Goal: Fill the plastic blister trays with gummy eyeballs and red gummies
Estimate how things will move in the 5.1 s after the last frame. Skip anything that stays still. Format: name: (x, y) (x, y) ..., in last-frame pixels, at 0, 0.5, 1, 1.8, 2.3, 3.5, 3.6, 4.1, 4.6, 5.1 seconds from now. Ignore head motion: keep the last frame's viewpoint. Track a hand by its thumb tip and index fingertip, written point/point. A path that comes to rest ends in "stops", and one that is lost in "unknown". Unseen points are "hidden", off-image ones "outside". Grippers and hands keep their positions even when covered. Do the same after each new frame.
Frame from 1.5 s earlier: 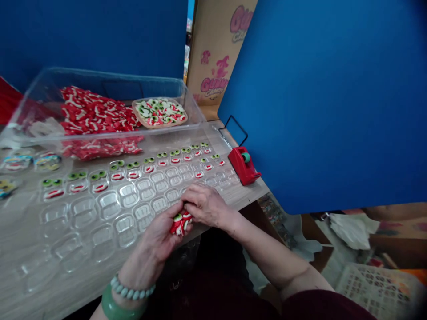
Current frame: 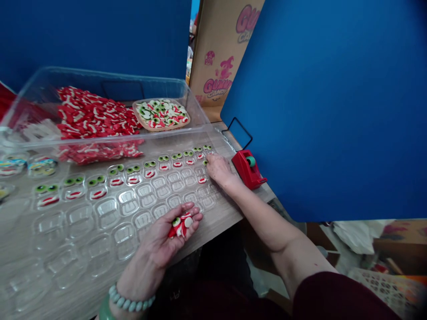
handful of red and eyeball gummies: (181, 226) (176, 219) (183, 231) (184, 240) (176, 235) (174, 230) (174, 231) (174, 229) (174, 225) (174, 223)
red and white teeth gummy: hidden hidden hidden (192, 217) (194, 183) (189, 184) stops
green gummy eyeball: hidden hidden hidden hidden hidden (198, 175) (205, 166) (194, 170) stops
left hand: (186, 210)/(189, 205) (172, 201)/(182, 194) (181, 207)/(188, 205) (191, 221)/(192, 220) (180, 216)/(186, 216) (176, 212)/(185, 207) (178, 213)/(185, 207) (178, 212)/(185, 206) (172, 203)/(180, 201) (172, 202)/(181, 198)
right hand: (211, 163)/(206, 164) (204, 171)/(199, 170) (186, 212)/(181, 216) (197, 214)/(194, 217) (199, 186)/(193, 188) (198, 179)/(195, 178) (206, 167)/(202, 168) (197, 171)/(192, 171) (179, 215)/(176, 220) (183, 215)/(177, 216)

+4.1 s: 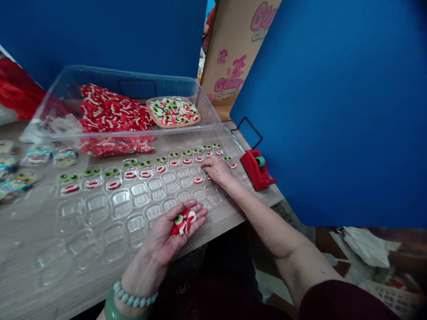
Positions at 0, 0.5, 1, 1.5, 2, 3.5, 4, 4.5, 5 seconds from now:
handful of red and eyeball gummies: (183, 223) (183, 219) (183, 217) (186, 222) (191, 222) (184, 222) (190, 234) (174, 221) (165, 217)
red and white teeth gummy: hidden hidden hidden hidden hidden hidden (196, 213) (186, 181) (183, 182)
left hand: (187, 207)/(194, 201) (181, 198)/(189, 196) (181, 197)/(191, 193) (191, 205)/(192, 202) (196, 203)/(196, 200) (181, 198)/(189, 199) (196, 209)/(198, 210) (172, 201)/(180, 199) (160, 197)/(176, 193)
right hand: (206, 168)/(200, 168) (189, 209)/(185, 214) (192, 210)/(187, 210) (198, 203)/(197, 208) (201, 203)/(198, 208) (188, 208)/(186, 212) (200, 215)/(190, 212) (190, 179)/(185, 182) (187, 180)/(183, 183)

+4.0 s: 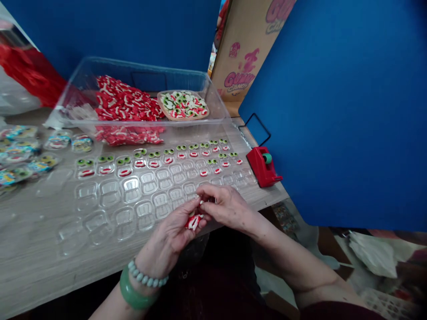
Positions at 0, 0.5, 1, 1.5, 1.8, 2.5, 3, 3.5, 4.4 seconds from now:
handful of red and eyeball gummies: (194, 221) (179, 208) (171, 204) (177, 211) (180, 211) (163, 218) (159, 213) (160, 217) (139, 217)
red and white teeth gummy: (201, 203) (193, 172) (190, 173) stops
red and white teeth gummy: hidden hidden hidden hidden (189, 186) (182, 175) (177, 181) hidden hidden
red and white teeth gummy: hidden hidden hidden hidden hidden hidden hidden (164, 195) (162, 184)
left hand: (201, 200)/(203, 200) (179, 190)/(186, 189) (167, 185)/(183, 183) (177, 190)/(183, 189) (187, 196)/(189, 192) (164, 198)/(173, 202) (164, 201)/(163, 196) (167, 198)/(163, 196) (145, 206)/(142, 195)
right hand: (204, 204)/(195, 201) (196, 171)/(191, 173) (193, 172)/(189, 175) (183, 202)/(178, 204) (191, 190)/(184, 185) (186, 177)/(181, 178) (182, 178)/(178, 179) (168, 196)/(161, 193) (166, 181)/(165, 184)

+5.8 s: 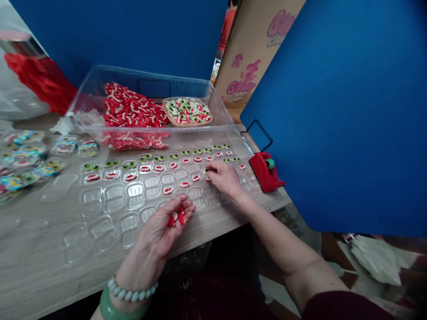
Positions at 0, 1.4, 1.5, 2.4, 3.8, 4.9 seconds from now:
red and white teeth gummy: hidden hidden hidden (183, 208) (169, 227) (147, 198)
red and white teeth gummy: hidden hidden hidden (172, 206) hidden (104, 248)
red and white teeth gummy: (171, 221) (171, 224) (172, 223) (166, 223) hidden (108, 262)
left hand: (183, 201)/(185, 197) (172, 195)/(177, 195) (175, 195)/(180, 193) (170, 195)/(174, 192) (165, 237)/(161, 236) (103, 224)/(118, 217)
right hand: (209, 174)/(204, 175) (175, 214)/(169, 217) (185, 197)/(179, 200) (186, 196)/(180, 201) (167, 232)/(167, 225) (145, 201)/(138, 204)

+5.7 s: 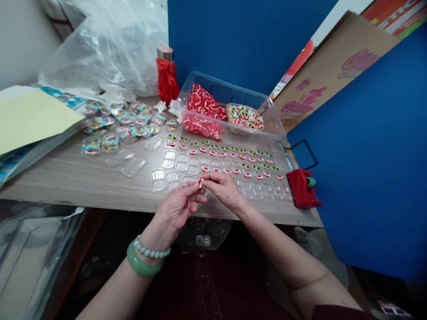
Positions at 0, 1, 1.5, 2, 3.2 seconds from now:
red and white teeth gummy: (200, 183) (192, 169) (190, 169) hidden (195, 167)
red and white teeth gummy: hidden (166, 189) (166, 186) (164, 184) (179, 183)
left hand: (203, 186)/(201, 185) (161, 164)/(172, 164) (163, 163)/(174, 161) (152, 159)/(168, 159) (182, 185)/(179, 190)
right hand: (202, 183)/(198, 183) (197, 168)/(195, 170) (194, 168)/(192, 169) (165, 186)/(162, 186) (184, 185)/(180, 184)

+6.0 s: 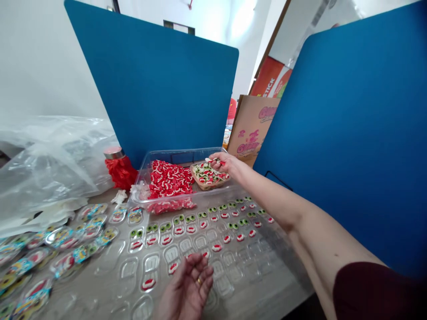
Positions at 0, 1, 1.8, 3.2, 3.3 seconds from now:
handful of gummy eyeballs: (213, 162) outside (199, 316) (208, 289) (208, 286)
left hand: (194, 254)/(198, 255) (173, 305)/(175, 295) (198, 281)/(204, 281) (210, 271)/(212, 259) (209, 270)/(213, 257)
right hand: (210, 160)/(210, 159) outside (211, 309)/(210, 315) (228, 227)/(222, 226) (225, 232)/(218, 232)

